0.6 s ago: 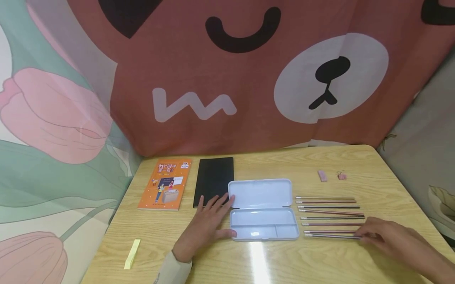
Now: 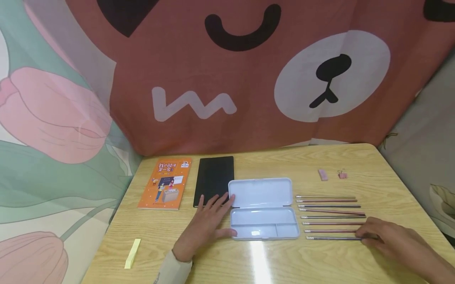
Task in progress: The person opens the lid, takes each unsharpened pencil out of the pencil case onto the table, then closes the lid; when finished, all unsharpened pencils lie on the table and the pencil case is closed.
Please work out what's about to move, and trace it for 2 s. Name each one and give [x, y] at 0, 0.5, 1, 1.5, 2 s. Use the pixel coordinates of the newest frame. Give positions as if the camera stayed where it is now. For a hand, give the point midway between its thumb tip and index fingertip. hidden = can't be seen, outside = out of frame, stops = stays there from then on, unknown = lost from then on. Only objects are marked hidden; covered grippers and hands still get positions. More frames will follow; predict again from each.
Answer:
right hand: [363, 242] [360, 237] [320, 210] [287, 203] [288, 206]

